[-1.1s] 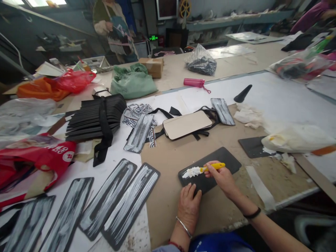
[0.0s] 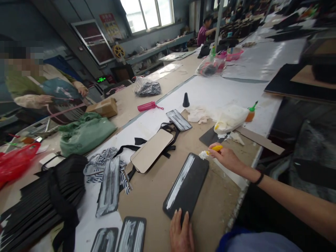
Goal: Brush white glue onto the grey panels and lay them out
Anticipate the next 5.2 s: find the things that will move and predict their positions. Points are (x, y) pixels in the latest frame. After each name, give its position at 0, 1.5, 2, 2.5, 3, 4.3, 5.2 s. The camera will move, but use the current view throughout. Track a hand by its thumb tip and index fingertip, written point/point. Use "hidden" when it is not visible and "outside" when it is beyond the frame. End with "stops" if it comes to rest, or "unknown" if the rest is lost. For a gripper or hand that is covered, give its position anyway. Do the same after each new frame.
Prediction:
yellow-handled glue brush: (211, 150) (208, 180) (207, 154) (201, 147) (196, 176) (187, 217) (193, 212)
left hand: (184, 225)/(188, 213) (181, 221)/(182, 209) (183, 222)/(183, 212) (183, 222)/(182, 212) (180, 231)/(180, 221) (184, 234)/(183, 223) (181, 240)/(182, 224)
right hand: (209, 150)/(209, 151) (208, 177)/(207, 177) (208, 151)/(207, 153) (202, 145)/(201, 146) (195, 173)/(195, 174) (189, 220)/(183, 220) (197, 214)/(193, 212)

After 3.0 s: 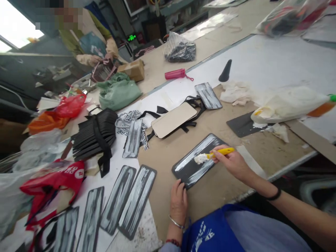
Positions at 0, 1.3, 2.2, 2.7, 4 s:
yellow-handled glue brush: (213, 155) (193, 182) (201, 181) (234, 152) (223, 159)
left hand: (183, 189)/(185, 183) (186, 192)/(187, 185) (182, 195)/(185, 185) (184, 186)/(180, 179) (182, 186)/(181, 178)
right hand: (214, 151)/(212, 153) (194, 185)/(189, 183) (204, 184)/(200, 181) (232, 157)/(227, 153) (225, 162)/(217, 160)

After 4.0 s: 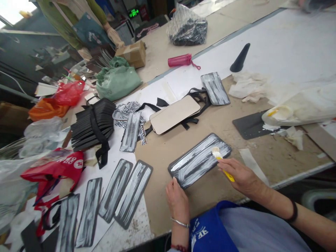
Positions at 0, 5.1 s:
yellow-handled glue brush: (223, 166) (321, 115)
grey rounded rectangular panel: (200, 161) (116, 127)
right hand: (225, 170)/(217, 166) (331, 113)/(321, 113)

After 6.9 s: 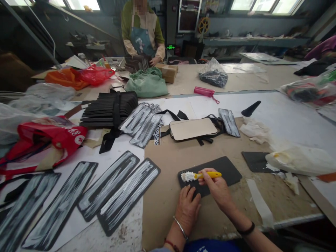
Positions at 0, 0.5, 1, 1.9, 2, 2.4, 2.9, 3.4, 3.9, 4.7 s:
yellow-handled glue brush: (201, 176) (218, 168) (246, 161) (243, 172) (244, 169) (248, 174) (234, 200) (235, 190) (264, 178) (224, 184)
left hand: (196, 203)/(200, 195) (195, 197)/(201, 194) (193, 198)/(199, 194) (197, 198)/(201, 195) (197, 198)/(201, 194) (197, 198)/(201, 194) (192, 181)/(193, 179) (190, 180)/(192, 182) (193, 188)/(192, 183) (187, 194)/(191, 192)
right hand: (203, 171)/(201, 172) (219, 164)/(218, 167) (248, 157)/(245, 159) (239, 173)/(234, 170) (246, 175)/(239, 171) (251, 181)/(242, 177) (237, 198)/(230, 197) (237, 187)/(233, 187) (263, 180)/(257, 177) (225, 185)/(221, 182)

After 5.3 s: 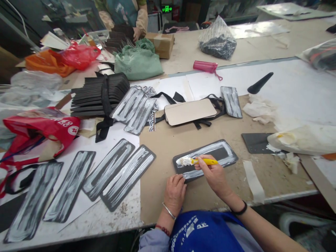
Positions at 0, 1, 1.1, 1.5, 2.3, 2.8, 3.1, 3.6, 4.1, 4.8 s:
yellow-handled glue brush: (197, 162) (254, 153) (242, 159) (250, 166) (243, 159) (232, 161) stops
left hand: (184, 183)/(186, 180) (185, 184)/(187, 180) (185, 184)/(187, 180) (186, 186)/(186, 180) (180, 180)/(179, 174) (180, 180)/(180, 170) (180, 178)/(180, 170) (174, 170)/(172, 159) (171, 166)/(176, 158) (182, 167)/(182, 170)
right hand: (200, 159)/(198, 159) (253, 152)/(250, 152) (239, 162)/(234, 159) (246, 169)/(240, 164) (241, 161)/(234, 158) (233, 166)/(224, 162) (233, 167)/(225, 162) (231, 168)/(225, 162) (233, 166)/(226, 162) (235, 168)/(227, 164)

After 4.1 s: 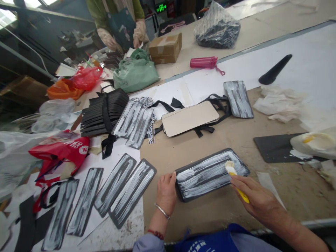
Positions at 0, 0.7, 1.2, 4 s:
yellow-handled glue brush: (237, 182) (238, 183) (197, 185) outside
grey rounded rectangular panel: (211, 174) (211, 176) (210, 178) (169, 102)
left hand: (170, 183)/(175, 174) (180, 186)/(182, 187) (180, 187)/(182, 187) unknown
right hand: (238, 188)/(229, 182) (241, 190)/(231, 184) (197, 183)/(195, 181) outside

